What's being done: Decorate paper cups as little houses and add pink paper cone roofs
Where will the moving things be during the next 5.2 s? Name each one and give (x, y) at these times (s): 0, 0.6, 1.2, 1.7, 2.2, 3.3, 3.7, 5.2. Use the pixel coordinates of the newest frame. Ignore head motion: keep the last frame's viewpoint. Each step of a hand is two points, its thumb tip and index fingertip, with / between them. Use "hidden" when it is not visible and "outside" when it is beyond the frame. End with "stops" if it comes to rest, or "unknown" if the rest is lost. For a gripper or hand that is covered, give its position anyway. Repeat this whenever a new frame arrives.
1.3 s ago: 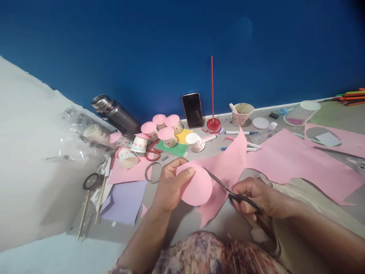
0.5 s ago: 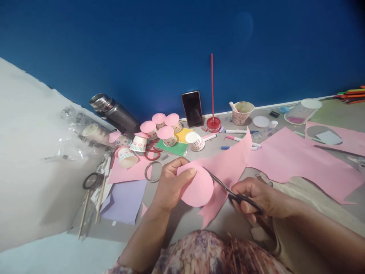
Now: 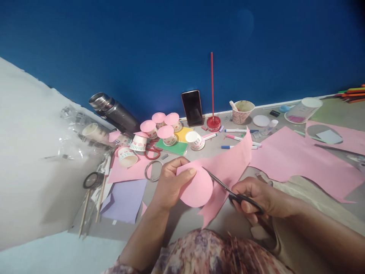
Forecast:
black-handled scissors: (231, 193) (232, 194) (231, 196) (231, 196) (231, 197) (231, 199) stops
pink paper circle: (196, 186) (196, 189) (196, 192) (196, 193) (194, 194) (194, 198) (192, 200) (190, 200)
left hand: (197, 170)/(189, 176) (198, 172)/(189, 178) (199, 175)/(190, 179) (200, 177)/(190, 181) (201, 178)/(190, 184) (204, 185)/(195, 186) (204, 189)/(194, 190) (201, 190)/(195, 192)
right hand: (236, 208)/(242, 212) (238, 210)/(243, 213) (238, 214)/(242, 216) (238, 214)/(243, 217) (239, 217)/(246, 218) (239, 218)/(245, 219) (237, 221)/(245, 222) (235, 220)/(242, 222)

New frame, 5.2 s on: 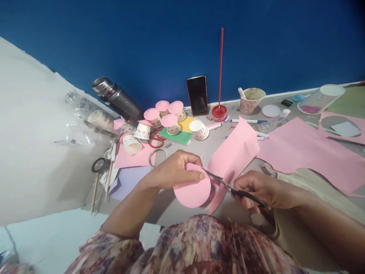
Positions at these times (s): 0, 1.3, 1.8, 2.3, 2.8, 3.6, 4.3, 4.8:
pink paper circle: (192, 186) (195, 183) (194, 185) (194, 186) (193, 188) (192, 192) (190, 191) (192, 196)
pink paper sheet with curved cutouts: (233, 155) (232, 153) (231, 154) (230, 153) (228, 152) (221, 153) stops
left hand: (203, 177)/(197, 179) (200, 169)/(194, 176) (202, 169)/(196, 175) (201, 172)/(197, 178) (201, 173)/(195, 179) (201, 179)/(187, 181) (198, 177)/(187, 184) (200, 182)/(193, 190)

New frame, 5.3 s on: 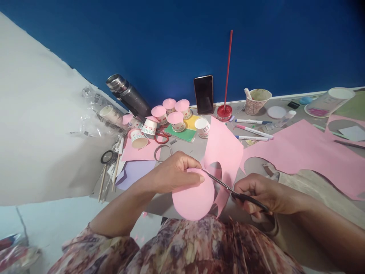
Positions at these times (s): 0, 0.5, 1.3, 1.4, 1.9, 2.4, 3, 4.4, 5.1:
black-handled scissors: (232, 192) (232, 192) (233, 193) (233, 191) (230, 188) (230, 187) (231, 187) (247, 148) (254, 146)
pink paper circle: (193, 194) (193, 195) (194, 194) (195, 194) (193, 193) (193, 192) (193, 193) (224, 166) (225, 158)
pink paper sheet with curved cutouts: (224, 152) (223, 152) (221, 153) (220, 153) (214, 153) (215, 152) (216, 153) (208, 148) (208, 148)
left hand: (200, 181)/(193, 187) (201, 182)/(196, 187) (202, 182)/(192, 185) (203, 181)/(194, 185) (202, 183)/(193, 186) (203, 181)/(193, 185) (201, 182)/(193, 187) (222, 163)/(219, 171) (223, 164)/(219, 170)
right hand: (235, 209)/(244, 213) (237, 209)/(247, 215) (241, 212)/(246, 213) (240, 209)/(246, 213) (235, 202)/(247, 203) (236, 199)/(248, 199) (238, 199)/(240, 206) (240, 160)/(240, 163) (245, 154)/(245, 161)

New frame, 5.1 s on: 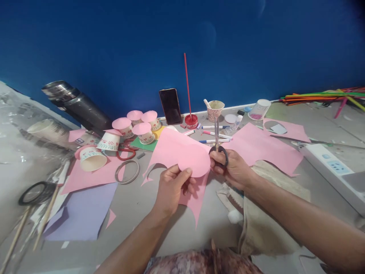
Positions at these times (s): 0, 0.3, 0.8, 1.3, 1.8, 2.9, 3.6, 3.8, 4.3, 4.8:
black-handled scissors: (217, 144) (218, 139) (217, 144) (210, 152) (212, 156) stops
pink paper circle: (194, 161) (192, 160) (201, 164) (192, 162) (194, 168) (195, 170) stops
left hand: (194, 168)/(192, 176) (190, 168)/(188, 176) (179, 163)/(178, 158) (190, 172)/(192, 162) (196, 170)/(188, 162) (197, 169)/(189, 163) stops
right hand: (211, 152)/(214, 161) (212, 147)/(214, 157) (206, 163)/(211, 160) (201, 165)/(210, 169) (199, 175)/(202, 163) (202, 174)/(203, 167) (201, 173)/(206, 167) (200, 174)/(206, 168) stops

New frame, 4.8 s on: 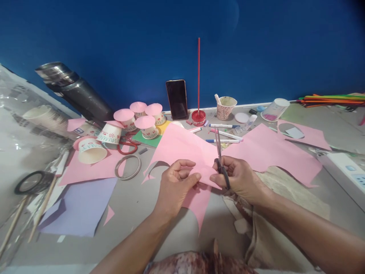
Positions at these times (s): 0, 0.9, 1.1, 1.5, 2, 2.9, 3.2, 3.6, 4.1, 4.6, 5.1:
black-handled scissors: (220, 158) (216, 163) (216, 164) (216, 163) (216, 162) (218, 157) (219, 156) (224, 160) (229, 152) (213, 172) (208, 184)
pink paper circle: (204, 174) (204, 181) (204, 182) (203, 176) (201, 175) (201, 175) (201, 173) (202, 170) (206, 180) (174, 149) (175, 155)
left hand: (203, 174)/(194, 166) (206, 193)/(201, 170) (204, 192)/(200, 171) (206, 184)/(195, 166) (203, 182)/(193, 165) (200, 187)/(194, 162) (199, 184)/(192, 158) (196, 172)/(196, 165) (201, 183)/(196, 189) (174, 156)/(170, 160) (172, 156)/(168, 163)
right hand: (206, 180)/(214, 173) (208, 185)/(214, 178) (208, 187)/(215, 178) (207, 186)/(213, 175) (208, 184)/(215, 174) (209, 180)/(213, 172) (211, 178)/(214, 170) (215, 174)/(218, 168) (213, 172)/(218, 162) (209, 188)/(217, 189) (204, 203)/(215, 204)

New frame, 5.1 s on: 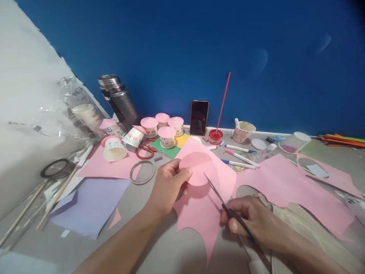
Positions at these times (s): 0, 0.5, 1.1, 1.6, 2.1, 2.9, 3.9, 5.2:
black-handled scissors: (225, 206) (223, 205) (223, 205) (223, 207) (223, 208) (225, 208) (274, 171) (280, 171)
pink paper circle: (196, 169) (200, 171) (201, 173) (200, 174) (199, 176) (199, 177) (211, 191) (200, 174)
left hand: (194, 169)/(187, 175) (199, 174)/(193, 178) (201, 175)/(197, 178) (201, 174)/(200, 178) (200, 176)/(197, 181) (197, 177)/(193, 187) (214, 190)/(208, 192) (209, 184)/(204, 181)
right hand: (223, 227)/(230, 232) (223, 221)/(227, 235) (218, 220)/(238, 238) (217, 225)/(239, 238) (217, 226)/(237, 236) (222, 226)/(235, 235) (271, 180)/(284, 186) (283, 177)/(291, 177)

